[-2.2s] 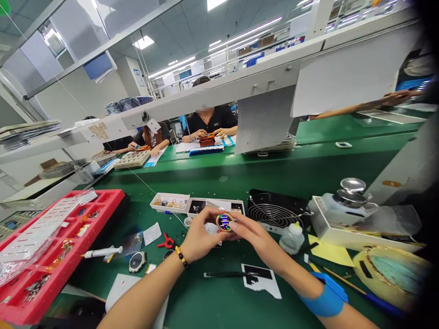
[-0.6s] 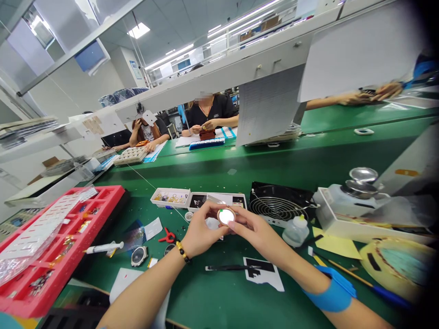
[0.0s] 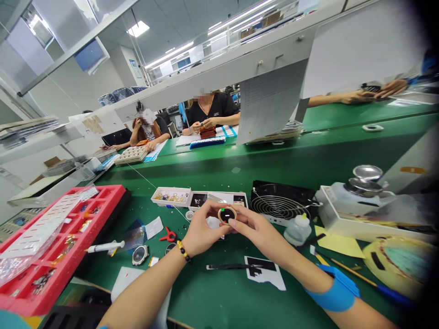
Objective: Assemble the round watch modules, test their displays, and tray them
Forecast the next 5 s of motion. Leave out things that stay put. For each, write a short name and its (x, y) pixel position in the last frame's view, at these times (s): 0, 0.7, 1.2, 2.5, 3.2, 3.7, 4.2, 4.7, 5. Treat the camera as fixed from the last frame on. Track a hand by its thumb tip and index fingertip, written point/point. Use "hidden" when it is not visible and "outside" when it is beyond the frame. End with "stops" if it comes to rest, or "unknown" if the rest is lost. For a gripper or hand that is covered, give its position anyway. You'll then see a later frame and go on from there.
right hand: (227, 218)/(218, 208) (229, 212)/(220, 209) (228, 211)/(220, 211) (225, 217)/(221, 216) (227, 217)/(217, 209) stops

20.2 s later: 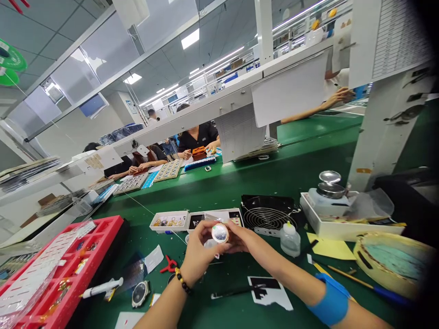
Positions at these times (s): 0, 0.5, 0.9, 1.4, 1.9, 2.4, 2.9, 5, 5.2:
round gold-rimmed watch module: (220, 233) (223, 234) (221, 232) (218, 232) (219, 237) (219, 240) (216, 230) (232, 229) (232, 228)
left hand: (232, 247)/(220, 227) (216, 227)/(228, 241) (228, 236)/(232, 242) (217, 231)/(225, 244) (214, 236)/(218, 251) (223, 237)/(225, 249) (223, 233)/(218, 236) (236, 236)/(235, 227) (233, 230)/(234, 226)
right hand: (226, 219)/(213, 231) (223, 228)/(219, 228) (224, 225)/(223, 230) (227, 219)/(221, 242) (228, 221)/(224, 249) (219, 232)/(226, 254) (224, 227)/(221, 227) unknown

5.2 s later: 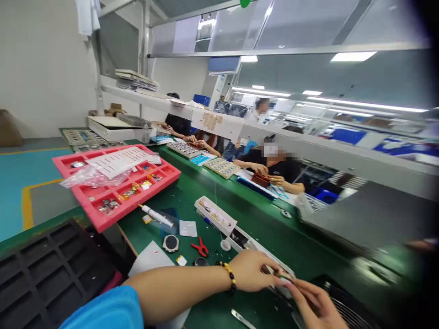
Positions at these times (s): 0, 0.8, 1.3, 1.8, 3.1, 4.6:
round gold-rimmed watch module: (284, 281) (292, 277) (274, 266) hidden (268, 262) (272, 275)
left hand: (285, 284)/(284, 280) (288, 278)/(289, 273) (281, 277)/(275, 270) (273, 276)/(267, 274) (270, 263)/(274, 257) (284, 289)/(274, 260)

